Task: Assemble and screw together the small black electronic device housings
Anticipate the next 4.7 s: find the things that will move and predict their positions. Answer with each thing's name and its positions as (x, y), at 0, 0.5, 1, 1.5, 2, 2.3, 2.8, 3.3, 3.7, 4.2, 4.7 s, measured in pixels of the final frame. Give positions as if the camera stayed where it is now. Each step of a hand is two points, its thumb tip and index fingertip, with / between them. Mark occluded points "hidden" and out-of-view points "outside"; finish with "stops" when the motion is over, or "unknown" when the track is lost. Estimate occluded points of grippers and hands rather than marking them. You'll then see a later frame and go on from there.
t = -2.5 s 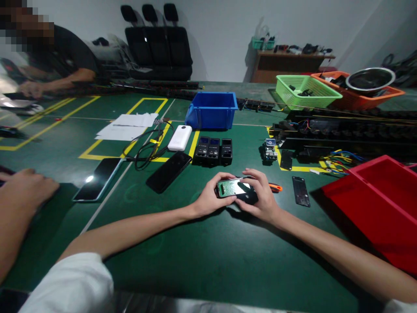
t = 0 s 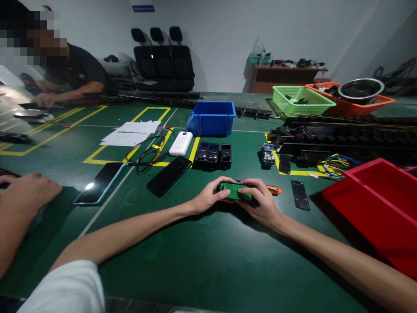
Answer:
flat black cover plate: (300, 195) (300, 195) (300, 195) (300, 195) (300, 195) (300, 195) (300, 195) (300, 195) (300, 195) (301, 196) (283, 187)
left hand: (231, 192)/(236, 183) (232, 191)/(238, 180) (230, 188)/(234, 179) (232, 198)/(233, 180) (233, 197)/(232, 180) (234, 198)/(233, 182) (234, 199)/(232, 182) (234, 196)/(232, 181) (235, 199)/(233, 183) stops
right hand: (239, 200)/(238, 192) (239, 198)/(238, 188) (238, 197)/(235, 186) (239, 200)/(235, 185) (237, 200)/(234, 185) (238, 201)/(234, 187) (238, 201)/(234, 188) (244, 199)/(240, 184) (283, 172)/(287, 167) (280, 178)/(285, 173) (272, 179)/(271, 177)

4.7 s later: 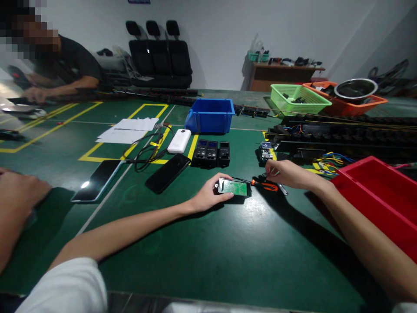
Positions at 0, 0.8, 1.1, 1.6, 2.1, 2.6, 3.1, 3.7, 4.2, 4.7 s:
flat black cover plate: (280, 184) (274, 177) (274, 175) (267, 168) (253, 180) (245, 189) (245, 181) (234, 185) stops
right hand: (269, 177)/(268, 174) (270, 178)/(267, 170) (271, 172)/(266, 166) (263, 161)/(263, 155) (254, 168)/(254, 160) (242, 180)/(246, 178) (241, 192)/(243, 177) (239, 194)/(233, 185) stops

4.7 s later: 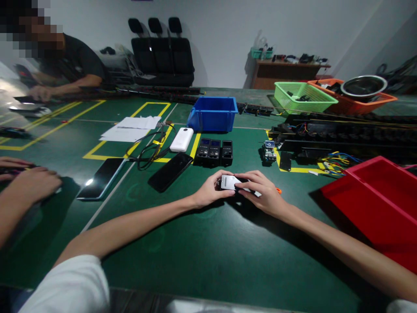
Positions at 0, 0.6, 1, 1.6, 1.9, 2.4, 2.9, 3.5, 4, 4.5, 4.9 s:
black device housing with green circuit board: (234, 187) (234, 187) (234, 187) (234, 187) (235, 186) (237, 190) (239, 186) (239, 191) (233, 189) (226, 194) (223, 194)
flat black cover plate: (237, 184) (237, 184) (237, 184) (237, 184) (238, 182) (237, 185) (239, 183) (239, 187) (233, 186) (226, 191) (222, 192)
right hand: (241, 192)/(235, 187) (241, 193)/(234, 189) (242, 192)/(235, 189) (243, 192)/(236, 186) (246, 190)/(239, 181) (246, 191)/(236, 183) (241, 193)/(242, 174) (241, 198)/(241, 179) (240, 200)/(243, 175) (241, 198)/(238, 180) (240, 197)/(235, 179)

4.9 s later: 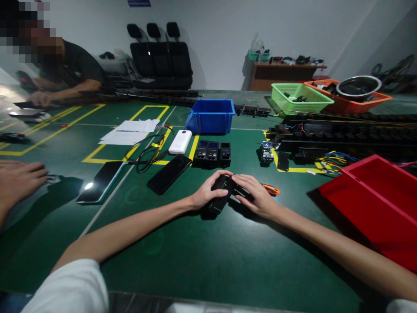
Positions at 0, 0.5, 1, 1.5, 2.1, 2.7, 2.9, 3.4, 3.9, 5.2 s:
orange and black screwdriver: (269, 189) (255, 181) (254, 178) (246, 175) (255, 173) (254, 177) stops
left hand: (229, 192)/(232, 175) (226, 186)/(226, 174) stops
right hand: (238, 198)/(232, 180) (249, 184)/(249, 175) (260, 185)/(260, 182) (249, 181)/(246, 175) (261, 175)/(262, 171) (260, 177)/(261, 175) stops

